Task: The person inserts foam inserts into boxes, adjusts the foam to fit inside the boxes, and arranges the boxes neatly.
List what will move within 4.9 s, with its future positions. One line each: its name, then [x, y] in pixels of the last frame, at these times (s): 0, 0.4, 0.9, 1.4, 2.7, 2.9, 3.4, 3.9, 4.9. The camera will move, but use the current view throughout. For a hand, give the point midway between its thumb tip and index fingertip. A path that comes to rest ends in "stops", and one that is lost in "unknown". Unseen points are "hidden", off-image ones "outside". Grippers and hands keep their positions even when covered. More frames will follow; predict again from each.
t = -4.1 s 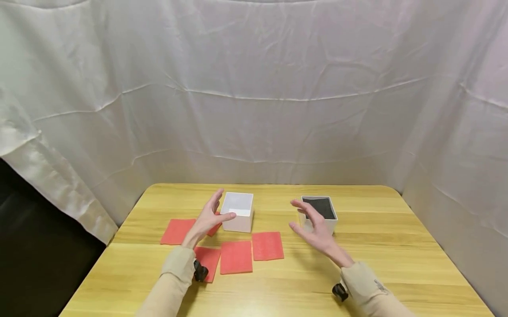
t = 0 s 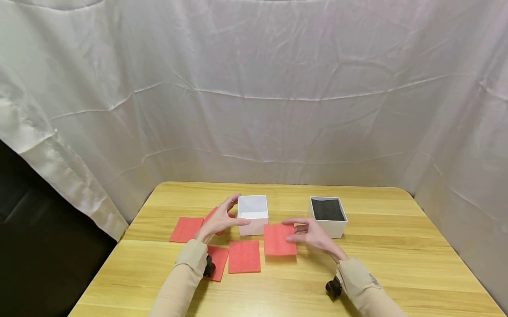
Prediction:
red foam square: [279, 240] [278, 233] [278, 221] [272, 210] [255, 207] stops
right hand: [286, 232] [286, 225] [287, 214] [282, 203] [261, 199] [261, 201] stops

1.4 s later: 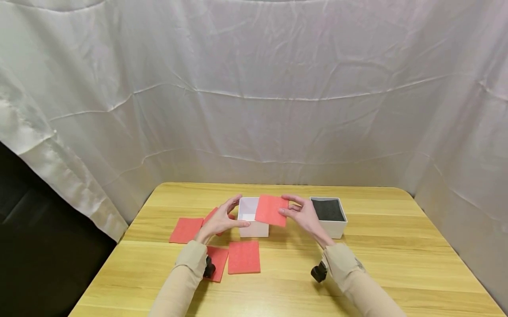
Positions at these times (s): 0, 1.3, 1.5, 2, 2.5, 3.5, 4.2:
red foam square: [271, 210] [254, 207] stops
right hand: [281, 204] [261, 200] [260, 201] [260, 202] [259, 203] [259, 204] [262, 206]

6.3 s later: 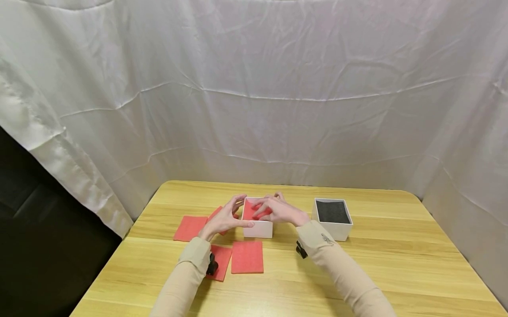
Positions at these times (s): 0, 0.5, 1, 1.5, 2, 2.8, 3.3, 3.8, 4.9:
right hand: [258, 220] [264, 219] [262, 215] [263, 214] [266, 208] stops

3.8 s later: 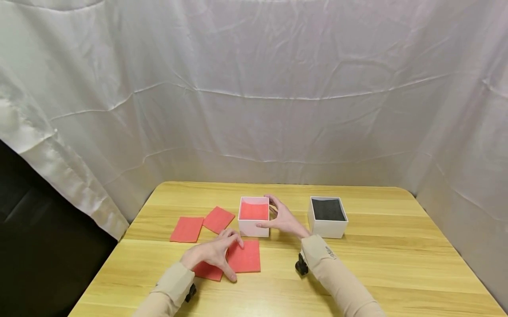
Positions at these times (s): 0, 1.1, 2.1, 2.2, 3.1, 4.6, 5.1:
red foam square: [244, 256] [243, 255] [245, 255] [245, 253] [240, 221] [254, 204] [254, 206]
left hand: [241, 263] [242, 259] [239, 249] [239, 247] [234, 214] [247, 198] [249, 199]

